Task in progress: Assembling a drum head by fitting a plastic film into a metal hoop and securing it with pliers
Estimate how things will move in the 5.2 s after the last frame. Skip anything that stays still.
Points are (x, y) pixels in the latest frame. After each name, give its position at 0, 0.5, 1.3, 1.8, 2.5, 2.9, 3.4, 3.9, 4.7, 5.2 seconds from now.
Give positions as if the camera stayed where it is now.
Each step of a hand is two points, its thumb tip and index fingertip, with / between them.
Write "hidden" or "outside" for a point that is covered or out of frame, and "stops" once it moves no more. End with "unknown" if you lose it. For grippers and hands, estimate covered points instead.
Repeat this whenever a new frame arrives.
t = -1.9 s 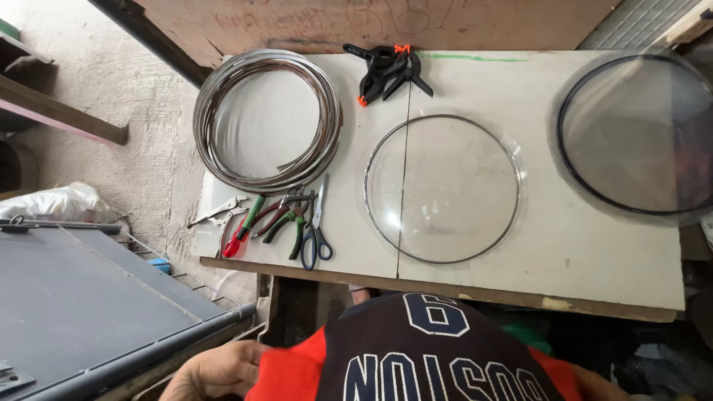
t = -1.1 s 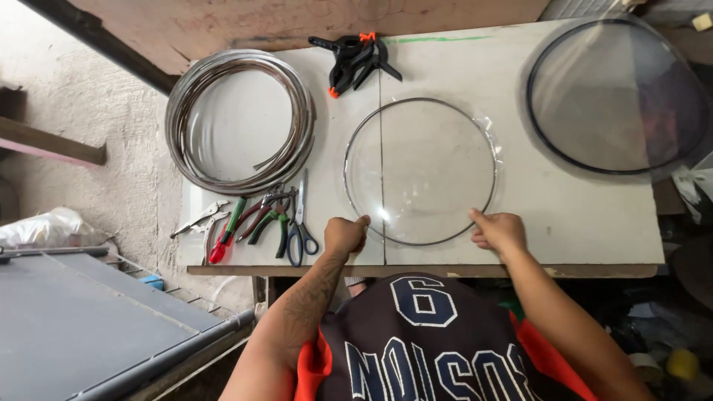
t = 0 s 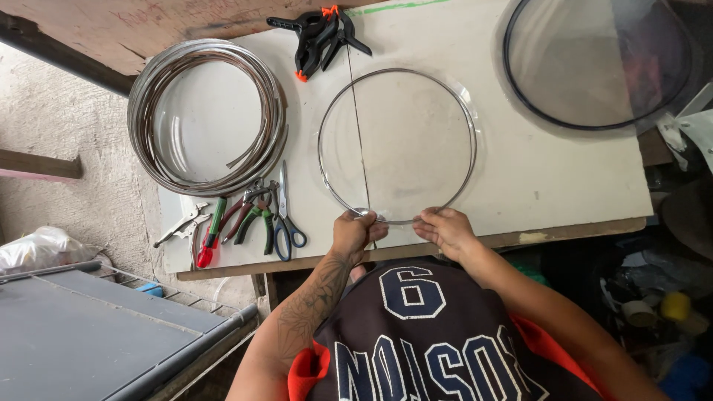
clear plastic film with wire ring: (398, 146) (397, 145) (397, 145) (397, 143) (390, 147) (390, 147) (390, 147) (391, 144) (408, 126) (427, 106)
open silver metal hoop: hidden hidden hidden hidden hidden hidden (193, 122) (174, 101) (234, 187) (221, 194)
left hand: (373, 212)/(369, 212) (402, 218)/(404, 222) (403, 215)/(405, 227) (374, 223)/(378, 231) (288, 213)/(287, 212) (215, 190)/(214, 199) (201, 191)/(205, 197) (184, 182)/(182, 186) (181, 259)/(180, 261) (163, 277)/(160, 279)
right hand: (421, 211)/(424, 213) (420, 212)/(423, 208) (411, 213)/(414, 220) (413, 219)/(414, 224) (464, 234)/(458, 235) (472, 236)/(467, 238) (452, 206)/(460, 220) (439, 196)/(446, 206) (479, 162)/(483, 158) (503, 147)/(505, 144)

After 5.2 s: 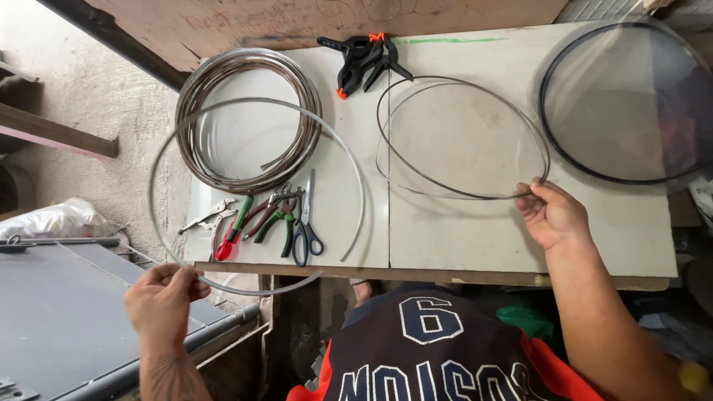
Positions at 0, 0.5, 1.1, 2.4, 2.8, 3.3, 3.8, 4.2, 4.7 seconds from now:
clear plastic film with wire ring: (462, 138) (467, 124) (433, 170) (435, 172) (421, 179) stops
open silver metal hoop: (257, 195) (341, 199) (425, 175) (424, 177) (420, 180) stops
left hand: (194, 266)/(190, 267) (282, 244)/(280, 245) (360, 217)/(357, 220) (372, 202)/(369, 199) (363, 217)/(353, 219) (359, 221)/(342, 222) (358, 222)/(349, 224) stops
right hand: (531, 187)/(533, 185) (528, 180)/(532, 176) (482, 228)/(492, 219) (486, 226)/(498, 217) (467, 232)/(478, 226) (473, 229)/(494, 228) (478, 213)/(490, 214) (474, 217)/(481, 217) (476, 218)/(483, 222)

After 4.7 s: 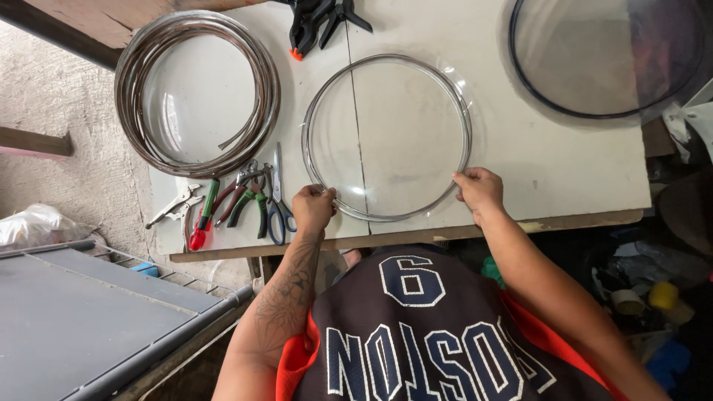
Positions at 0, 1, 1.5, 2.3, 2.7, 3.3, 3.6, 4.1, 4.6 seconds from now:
left hand: (332, 189)/(324, 191) (322, 183)/(313, 179) (337, 203)/(325, 202) (334, 196)/(320, 192) (339, 198)/(327, 197) (333, 202)/(336, 204) (389, 233)/(386, 226) (391, 207)/(394, 210) (392, 198)/(393, 203)
right hand: (453, 172)/(461, 175) (449, 180)/(454, 183) (448, 157)/(456, 151) (457, 170)/(465, 165) (450, 172)/(455, 174) (432, 192)/(445, 180) (430, 195)/(443, 181) (428, 192)/(440, 181) (515, 286)/(515, 291)

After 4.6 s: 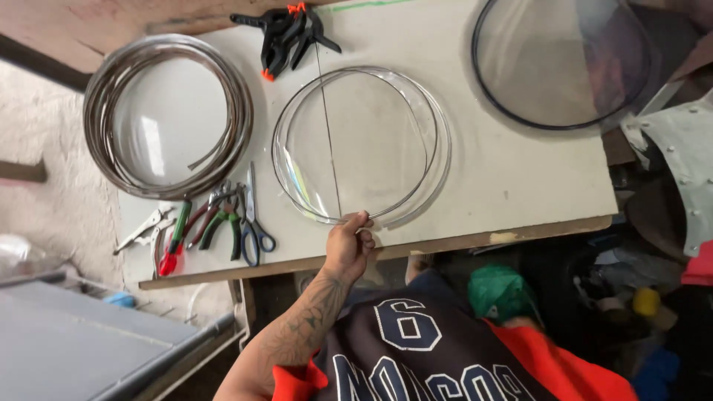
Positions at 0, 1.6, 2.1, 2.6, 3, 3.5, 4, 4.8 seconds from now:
clear plastic film with wire ring: (355, 145) (356, 153) (357, 143) (348, 146) (350, 152) (358, 164) (357, 161) (364, 169)
open silver metal hoop: (367, 146) (373, 156) (374, 148) (361, 146) (366, 147) (373, 154) (373, 152) (379, 155)
left hand: (363, 213)/(365, 218) (364, 213)/(370, 223) (363, 204)/(364, 209) (362, 208)/(364, 212) (362, 211)/(363, 214) (367, 211)/(366, 215) (365, 212)/(364, 215) (380, 229)/(380, 232)

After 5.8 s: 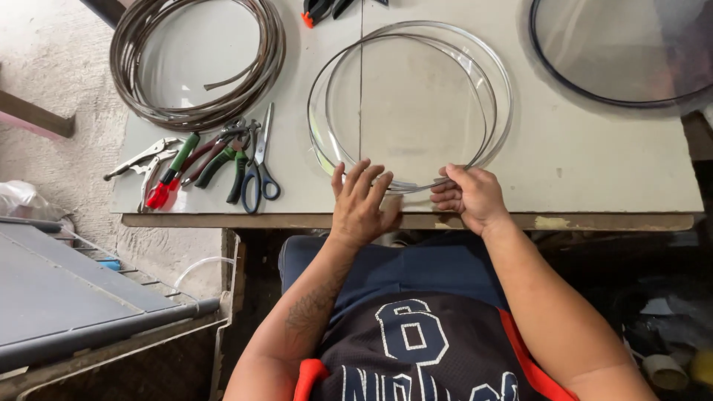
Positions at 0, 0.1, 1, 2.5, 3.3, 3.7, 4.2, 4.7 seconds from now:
left hand: (398, 194)/(390, 175) (385, 190)/(389, 181) (382, 194)/(387, 183) (395, 195)/(392, 188) stops

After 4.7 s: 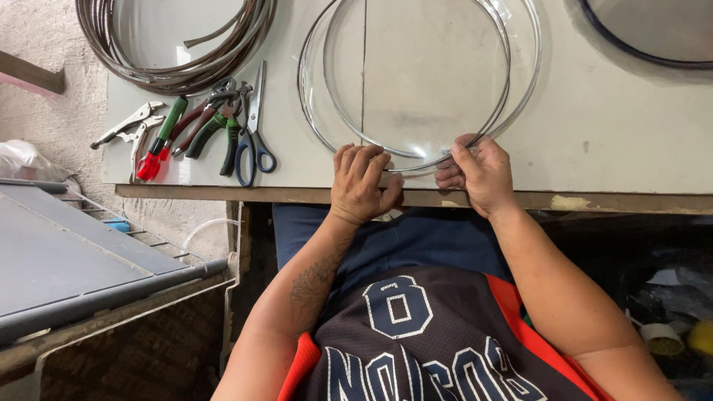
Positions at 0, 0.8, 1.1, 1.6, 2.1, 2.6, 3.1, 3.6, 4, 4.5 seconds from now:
left hand: (402, 175)/(389, 157) (403, 174)/(391, 157) (404, 174)/(390, 158) (400, 175)/(391, 164) (406, 188)/(406, 188) (402, 168)/(402, 173) (415, 163)/(413, 181) (404, 190)/(407, 147) (408, 181)/(414, 156) (406, 181)/(415, 159)
right hand: (456, 145)/(458, 140) (455, 145)/(458, 142) (456, 147)/(458, 143) (456, 146)/(458, 141) (459, 145)/(461, 142) (449, 152)/(447, 155) (425, 167)/(423, 176) stops

